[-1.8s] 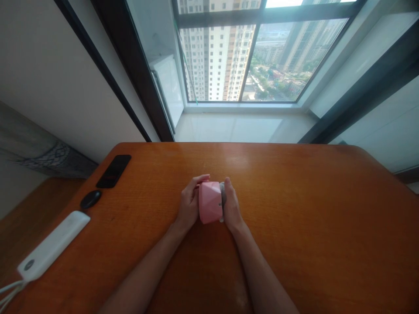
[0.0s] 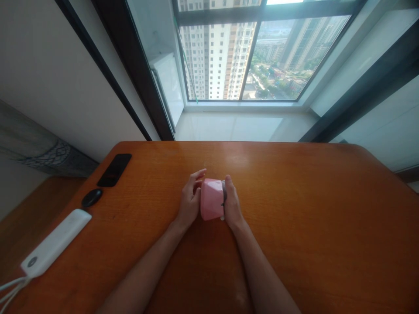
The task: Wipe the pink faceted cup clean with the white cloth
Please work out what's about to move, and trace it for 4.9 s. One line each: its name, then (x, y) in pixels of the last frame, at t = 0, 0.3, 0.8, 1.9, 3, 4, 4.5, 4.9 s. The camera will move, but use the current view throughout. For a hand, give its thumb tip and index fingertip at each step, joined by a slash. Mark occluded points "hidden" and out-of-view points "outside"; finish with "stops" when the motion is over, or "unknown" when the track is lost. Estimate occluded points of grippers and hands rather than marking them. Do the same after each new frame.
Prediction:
left hand: (203, 184)/(207, 175) (204, 187)/(210, 181) (204, 185)/(208, 179) (204, 187)/(211, 183) stops

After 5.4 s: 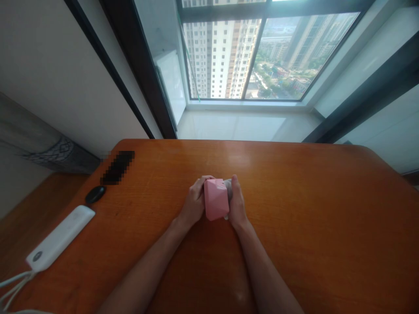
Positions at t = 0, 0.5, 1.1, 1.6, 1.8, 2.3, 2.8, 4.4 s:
pink faceted cup: (216, 199) (216, 201) (215, 201) (215, 201) (216, 200) (216, 200) (217, 194) (217, 186)
white cloth: (228, 188) (227, 188) (228, 189) (227, 189) (228, 188) (227, 187) (229, 192) (236, 169)
left hand: (211, 187)/(216, 182) (211, 193)/(219, 186) (209, 191)/(217, 183) (211, 186)/(218, 182) (210, 187)/(216, 182) (210, 188)/(218, 183) (199, 184)/(205, 175) (222, 195)/(216, 174)
right hand: (233, 176)/(223, 197) (231, 176)/(223, 196) (232, 176)/(223, 197) (231, 177)/(224, 197) (232, 177)/(223, 197) (228, 177)/(223, 196) (234, 175)/(226, 193) (237, 177)/(228, 166)

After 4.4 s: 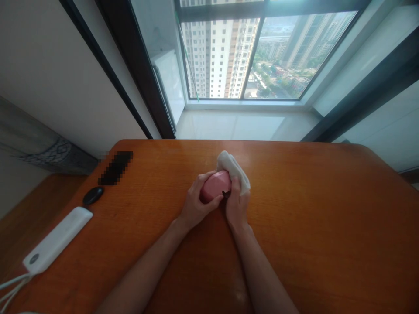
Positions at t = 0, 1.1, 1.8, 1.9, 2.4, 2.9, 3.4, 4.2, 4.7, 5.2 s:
white cloth: (234, 169) (234, 170) (230, 172) (234, 169) (230, 172) (225, 173) (234, 169) (234, 173) (231, 169) (231, 171)
right hand: (235, 178)/(226, 166) (236, 179)/(228, 165) (232, 180)/(227, 163) (235, 177)/(227, 163) (230, 180)/(226, 164) (227, 183)/(224, 166) (235, 176)/(225, 167) (233, 182)/(233, 164) (236, 174)/(223, 171) (233, 179)/(225, 166)

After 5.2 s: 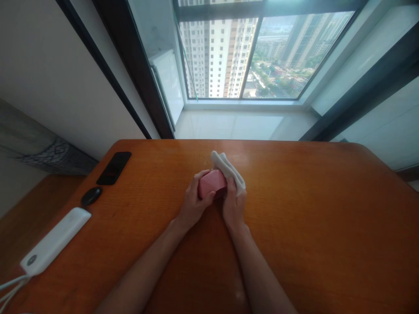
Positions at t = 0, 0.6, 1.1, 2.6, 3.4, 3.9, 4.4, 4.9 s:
white cloth: (229, 170) (228, 169) (230, 170) (231, 168) (220, 173) (226, 170) (236, 169) (238, 171)
right hand: (231, 178)/(223, 165) (230, 178)/(222, 164) (233, 176)/(222, 168) (233, 174)/(221, 172) (222, 183)/(222, 164) (227, 179)/(227, 161) (239, 176)/(234, 162) (237, 180)/(238, 161)

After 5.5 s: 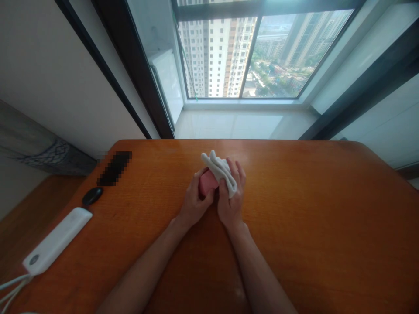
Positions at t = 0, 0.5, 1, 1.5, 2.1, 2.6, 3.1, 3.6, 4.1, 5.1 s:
white cloth: (221, 170) (228, 168) (237, 168) (233, 168) (223, 168) (231, 167) (231, 166) (218, 170) (223, 169) (230, 167)
right hand: (224, 180)/(225, 161) (230, 177)/(239, 158) (238, 178)/(251, 158) (234, 179)/(244, 157) (225, 179)/(227, 159) (236, 172)/(236, 159) (233, 174)/(231, 159) (219, 182)/(220, 161) (225, 180)/(226, 159) (231, 176)/(230, 157)

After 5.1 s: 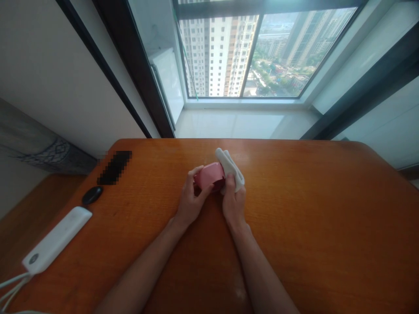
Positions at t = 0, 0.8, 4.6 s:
left hand: (211, 185)/(202, 169) (212, 185)/(203, 169) (213, 188)/(216, 169)

